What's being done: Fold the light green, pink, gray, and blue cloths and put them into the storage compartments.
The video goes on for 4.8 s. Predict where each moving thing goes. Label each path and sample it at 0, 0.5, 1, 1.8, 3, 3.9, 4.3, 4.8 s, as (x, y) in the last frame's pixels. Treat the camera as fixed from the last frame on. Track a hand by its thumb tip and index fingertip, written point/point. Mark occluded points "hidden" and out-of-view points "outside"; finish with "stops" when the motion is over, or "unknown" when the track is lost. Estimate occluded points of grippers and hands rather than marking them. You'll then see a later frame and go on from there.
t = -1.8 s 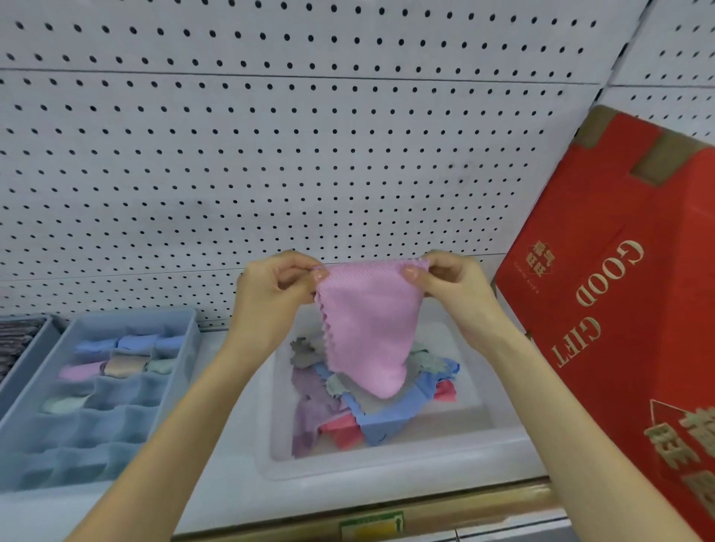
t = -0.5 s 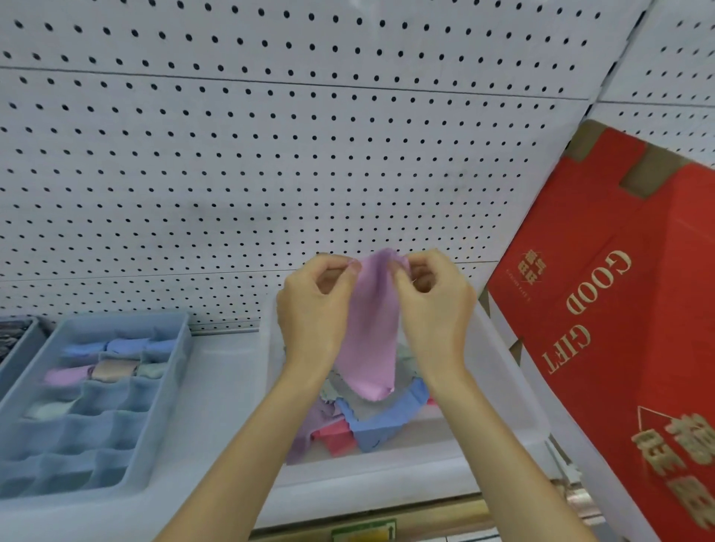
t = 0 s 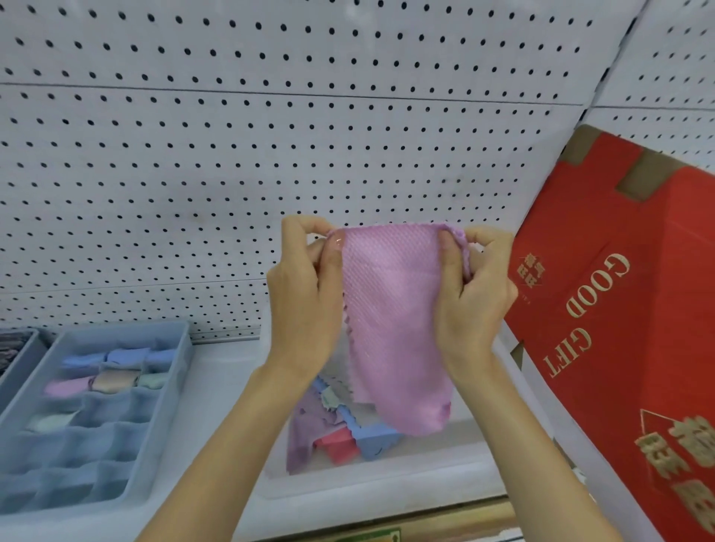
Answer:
pink cloth: (395, 324) (399, 315) (387, 349) (308, 289) (292, 304) (341, 267) (342, 366) (310, 389)
left hand: (333, 231)/(334, 237) (338, 260)/(366, 257) (337, 306)/(385, 290) (253, 230)/(278, 186) (206, 258)/(225, 224) (267, 245)/(277, 197) (273, 338)/(291, 323) (247, 390)/(235, 371)
right hand: (450, 233)/(456, 246) (433, 228)/(450, 241) (373, 277)/(391, 275) (365, 350)/(356, 352) (394, 343)/(402, 344) (436, 321)/(440, 312) (415, 350)/(414, 339) (388, 365)/(385, 368)

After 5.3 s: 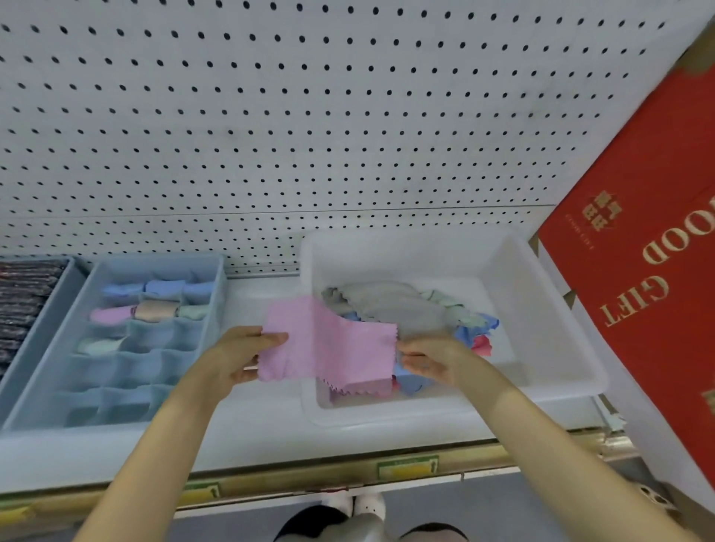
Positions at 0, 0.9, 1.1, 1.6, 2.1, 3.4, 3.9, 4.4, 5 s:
pink cloth: (327, 346) (352, 322) (386, 294) (414, 291) (421, 278) (413, 343) (409, 325) (425, 278) (422, 301)
left hand: (290, 338)/(287, 336) (280, 313)/(290, 305) (294, 298)/(298, 289) (332, 298)/(321, 274) (347, 343)/(351, 320) (415, 321)/(420, 304) (403, 301)/(408, 276) (431, 283)/(434, 266) (419, 302)/(414, 284)
right hand: (393, 348)/(397, 347) (427, 318)/(418, 311) (475, 307)/(466, 298) (497, 285)/(500, 257) (485, 209)/(490, 211) (428, 312)/(427, 277) (419, 291)/(422, 276) (448, 214)/(450, 219) (439, 305)/(430, 286)

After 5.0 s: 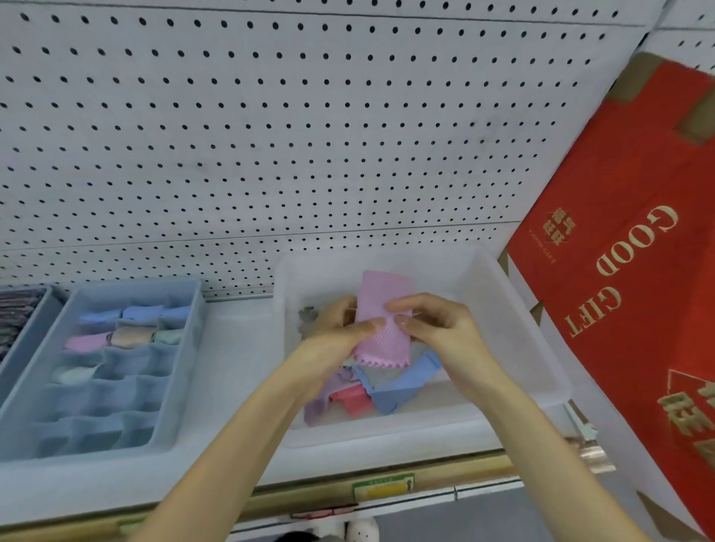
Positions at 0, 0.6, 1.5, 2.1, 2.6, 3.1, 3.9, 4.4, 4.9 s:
pink cloth: (383, 318) (373, 334) (358, 349) (292, 360) (142, 387) (113, 352) (114, 368) (120, 366) (120, 366)
gray cloth: (381, 364) (381, 364) (381, 364) (381, 364) (381, 364) (381, 364) (381, 364) (381, 364) (358, 326)
left hand: (380, 320)/(377, 303) (371, 342)/(363, 330) (346, 340)/(336, 335) (281, 348)/(296, 349) (132, 392)/(135, 380) (16, 386)/(37, 371) (18, 383)/(42, 371) (222, 352)/(237, 323) (313, 363)/(301, 331)
right hand: (398, 322)/(388, 304) (378, 338)/(376, 324) (363, 335)/(354, 325) (330, 360)/(286, 352) (140, 396)/(138, 380) (122, 357)/(116, 344) (125, 363)/(125, 368) (331, 333)/(316, 326) (375, 373)/(370, 346)

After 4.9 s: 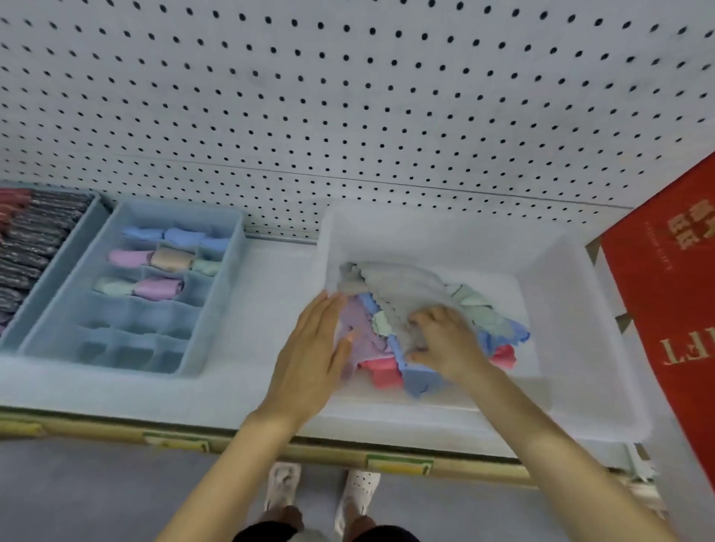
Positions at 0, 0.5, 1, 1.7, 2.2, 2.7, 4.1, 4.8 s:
gray cloth: (404, 297) (408, 279) (537, 294) (434, 249) (442, 252) (463, 272) (533, 309) (521, 311)
left hand: (350, 331)/(342, 292) (364, 313)/(378, 284) (481, 251)/(512, 219) (399, 124)/(367, 173) (357, 137)/(338, 177) (411, 143)/(420, 168) (621, 146)/(579, 140) (620, 166)/(611, 204)
right hand: (411, 349)/(411, 319) (445, 306)/(461, 319) (526, 240)/(538, 254) (590, 230)/(567, 216) (580, 216)/(597, 246) (555, 187)/(548, 221) (568, 181)/(594, 142) (580, 181)/(637, 150)

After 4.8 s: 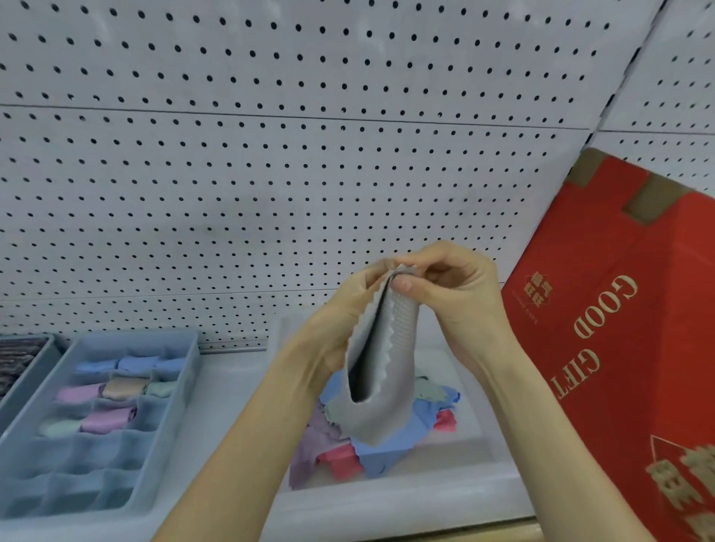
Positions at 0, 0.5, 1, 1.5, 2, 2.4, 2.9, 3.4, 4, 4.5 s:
gray cloth: (382, 360) (403, 314) (395, 336) (360, 307) (360, 366) (402, 317) (376, 321) (443, 377) (492, 385) (396, 383)
left hand: (424, 271)/(418, 292) (429, 356)/(397, 267) (361, 263)/(373, 277) (350, 247)/(333, 274) (365, 257)/(358, 284) (373, 357)/(376, 367) (275, 310)/(322, 319) (383, 384)/(403, 385) (398, 395)/(406, 391) (328, 384)/(331, 376)
right hand: (389, 285)/(401, 270) (409, 253)/(421, 248) (440, 240)/(443, 241) (417, 263)/(422, 270) (348, 277)/(385, 284) (395, 174)/(407, 188) (463, 225)/(463, 248) (510, 284)/(508, 308) (543, 315)/(531, 334) (472, 370)/(468, 367)

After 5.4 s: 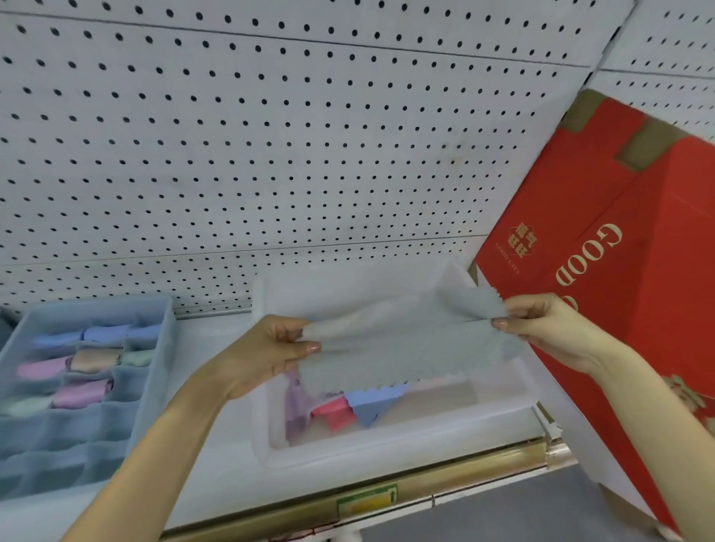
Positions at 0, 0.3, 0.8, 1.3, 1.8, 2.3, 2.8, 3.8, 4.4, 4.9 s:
gray cloth: (402, 341) (399, 327) (387, 288) (381, 261) (396, 247) (411, 297) (424, 379) (374, 349) (378, 307) (385, 311)
left hand: (328, 348)/(334, 339) (283, 334)/(312, 330) (259, 300)/(292, 288) (255, 281)/(288, 284) (304, 340)/(288, 329) (441, 327)/(458, 284) (444, 344)/(482, 329) (358, 320)/(338, 296) (376, 268)/(373, 274) (384, 314)/(376, 305)
right hand: (491, 328)/(486, 322) (496, 306)/(499, 301) (483, 265)/(491, 252) (478, 213)/(469, 212) (460, 143)/(462, 147) (394, 198)/(395, 199) (413, 204)/(416, 210) (374, 309)/(374, 297) (383, 270)/(391, 273) (389, 268)/(386, 272)

